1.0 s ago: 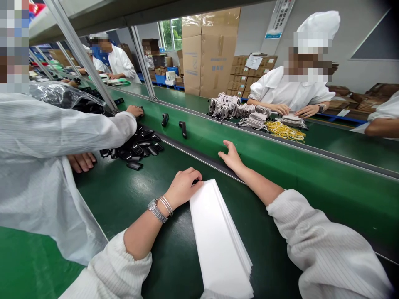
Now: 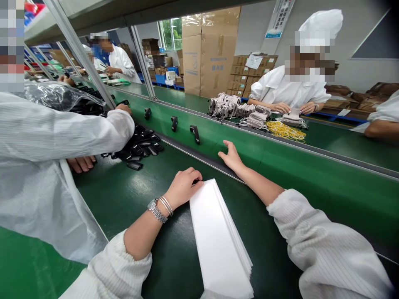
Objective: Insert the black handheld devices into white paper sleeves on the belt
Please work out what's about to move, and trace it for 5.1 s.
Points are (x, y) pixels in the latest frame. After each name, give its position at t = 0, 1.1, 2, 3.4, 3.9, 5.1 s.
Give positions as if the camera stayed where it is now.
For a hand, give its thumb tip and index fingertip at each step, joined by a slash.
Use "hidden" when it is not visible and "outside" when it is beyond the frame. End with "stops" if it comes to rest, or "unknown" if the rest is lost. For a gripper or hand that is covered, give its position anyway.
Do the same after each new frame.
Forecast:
black handheld device: (195, 134) (195, 134) (220, 145) (197, 161) hidden hidden
black handheld device: (174, 123) (174, 123) (174, 123) (174, 123) (174, 123) (196, 160)
white paper sleeve: (217, 237) (217, 237) (217, 237) (213, 229) (242, 160) (276, 168)
white paper sleeve: hidden hidden hidden hidden (217, 237) (202, 217)
left hand: (201, 183)/(202, 183) (202, 183)/(202, 184) (201, 182)/(202, 183) (200, 171)/(198, 175) (201, 181)/(191, 180) (198, 169)/(196, 173)
right hand: (220, 154)/(222, 142) (220, 154)/(222, 142) (220, 154)/(221, 144) (198, 163)/(197, 157) (225, 138)/(226, 146) (197, 166)/(193, 154)

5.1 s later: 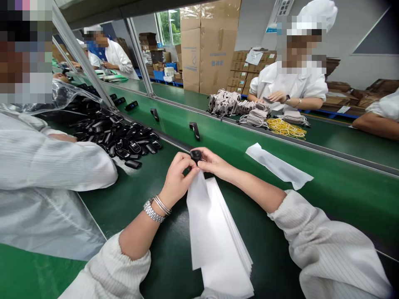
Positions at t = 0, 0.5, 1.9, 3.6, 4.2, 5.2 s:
black handheld device: (195, 130) (195, 130) (211, 237) hidden hidden hidden
white paper sleeve: (202, 218) (233, 159) outside stops
white paper sleeve: hidden (216, 235) (210, 228) outside stops
left hand: (197, 167)/(196, 171) (199, 179)/(190, 179) (196, 166)/(195, 171) unknown
right hand: (197, 164)/(193, 152) (215, 135)/(217, 141) (195, 182)/(195, 185) (216, 154)/(215, 156) stops

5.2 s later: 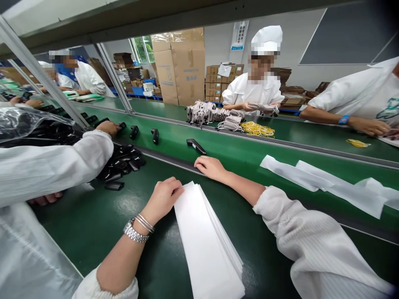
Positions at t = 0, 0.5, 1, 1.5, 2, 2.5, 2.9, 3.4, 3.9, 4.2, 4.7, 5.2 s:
black handheld device: (196, 146) (195, 143) (177, 161) (180, 159) (178, 161) hidden hidden hidden hidden hidden hidden hidden
black handheld device: (155, 135) (155, 135) (155, 135) (155, 135) (155, 135) (155, 135) (186, 143) (193, 147) (187, 221) hidden hidden hidden
black handheld device: (134, 131) (134, 131) (134, 131) (134, 131) (134, 131) (134, 131) (134, 131) (134, 131) (134, 131) (134, 131) (183, 143) (195, 162)
white paper sleeve: (204, 241) (204, 241) (198, 234) (186, 234) (186, 230) (206, 169) (229, 156) stops
white paper sleeve: hidden hidden hidden hidden hidden (199, 231) (199, 231) (200, 230) (191, 229) (208, 173) (235, 161) (235, 161)
left hand: (182, 188)/(179, 195) (182, 187)/(181, 190) (183, 184)/(182, 187) (183, 185)/(181, 188) (179, 182)/(176, 185) (176, 181)/(171, 185) (178, 184)/(177, 192) (181, 185)/(180, 188) (176, 179)/(176, 182) (178, 180)/(176, 184) (180, 183)/(182, 189) (185, 187)/(183, 190)
right hand: (199, 163)/(195, 166) (201, 150)/(200, 141) (179, 171)/(187, 145) (179, 166)/(189, 143) (177, 166)/(179, 153) (192, 143)/(192, 150) (191, 151)/(193, 144) (191, 153)/(197, 136) (176, 180)/(175, 181) (191, 151)/(191, 157) (184, 150)/(185, 143) (191, 165)/(200, 140)

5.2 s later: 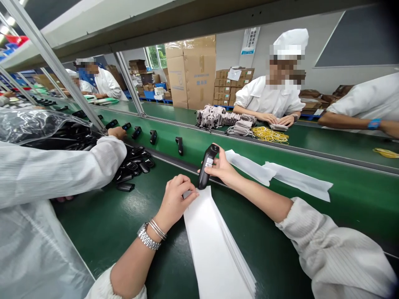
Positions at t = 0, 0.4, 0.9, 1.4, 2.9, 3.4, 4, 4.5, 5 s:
black handheld device: (153, 136) (153, 136) (153, 136) (153, 136) (184, 143) (201, 161) hidden hidden hidden
black handheld device: (137, 132) (137, 132) (137, 132) (137, 132) (137, 132) (137, 132) (137, 132) (137, 132) (184, 144)
white paper sleeve: (213, 243) (205, 240) (256, 218) (316, 192) stops
white paper sleeve: hidden hidden (214, 240) (213, 238) (330, 189) stops
white paper sleeve: hidden hidden hidden hidden (211, 238) (211, 242) (203, 243) (244, 210) (284, 178)
left hand: (197, 192)/(195, 195) (188, 182)/(188, 185) (192, 189)/(191, 195) (191, 188)/(192, 191) (190, 188)/(193, 192) (194, 191)/(192, 194) (186, 182)/(186, 186) (190, 192)/(188, 196) (191, 188)/(193, 193)
right hand: (205, 169)/(213, 144) (189, 195)/(189, 196) (205, 149)/(205, 145) unknown

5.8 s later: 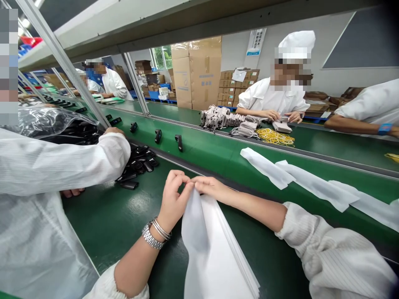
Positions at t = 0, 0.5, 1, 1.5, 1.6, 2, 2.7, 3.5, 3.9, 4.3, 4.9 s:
black handheld device: (179, 142) (179, 142) (179, 142) (193, 146) (191, 151) (201, 170) (197, 240) hidden hidden hidden hidden
black handheld device: (158, 135) (158, 135) (158, 135) (158, 135) (158, 135) (158, 135) (158, 135) (195, 147) (203, 154) (201, 171) hidden
white paper sleeve: (203, 243) (227, 160) (234, 161) stops
white paper sleeve: hidden (216, 246) (216, 246) (213, 241) (212, 243) (215, 246) (200, 237) (323, 200) stops
left hand: (191, 183)/(191, 187) (187, 181)/(188, 187) (194, 204)/(188, 202) (194, 191)/(193, 198) (193, 193)/(194, 195) (199, 193)/(198, 197) (189, 182)/(188, 187) (196, 192)/(193, 202) (195, 192)/(193, 196) (199, 193)/(195, 196) (193, 184)/(192, 189)
right hand: (193, 187)/(191, 189) (220, 136)/(219, 142) (201, 161)/(197, 152) (199, 151)/(197, 145) (196, 156)/(202, 141) (202, 174)/(212, 147) (195, 186)/(199, 189) (193, 154)/(194, 152) (201, 157)/(209, 140) (197, 179)/(205, 153) (193, 199)/(191, 193)

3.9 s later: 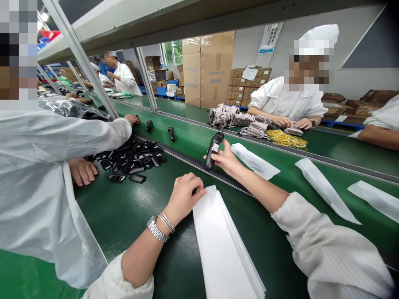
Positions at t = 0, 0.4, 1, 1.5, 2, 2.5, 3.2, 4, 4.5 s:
black handheld device: (213, 151) (212, 168) hidden hidden hidden hidden hidden hidden hidden
white paper sleeve: (223, 243) (224, 248) (231, 241) (246, 178) (257, 165) (314, 186) stops
left hand: (203, 189)/(201, 193) (207, 190)/(204, 193) (202, 180)/(202, 186) (198, 180)/(197, 186) (204, 186)/(202, 191) (202, 199)/(199, 203) stops
right hand: (210, 155)/(218, 138) (207, 176)/(214, 150) (203, 196)/(199, 190) (230, 146)/(229, 154) (246, 144)/(243, 138) (224, 158)/(224, 148) (235, 149)/(237, 142) (233, 151)/(235, 145) (232, 153)/(234, 147)

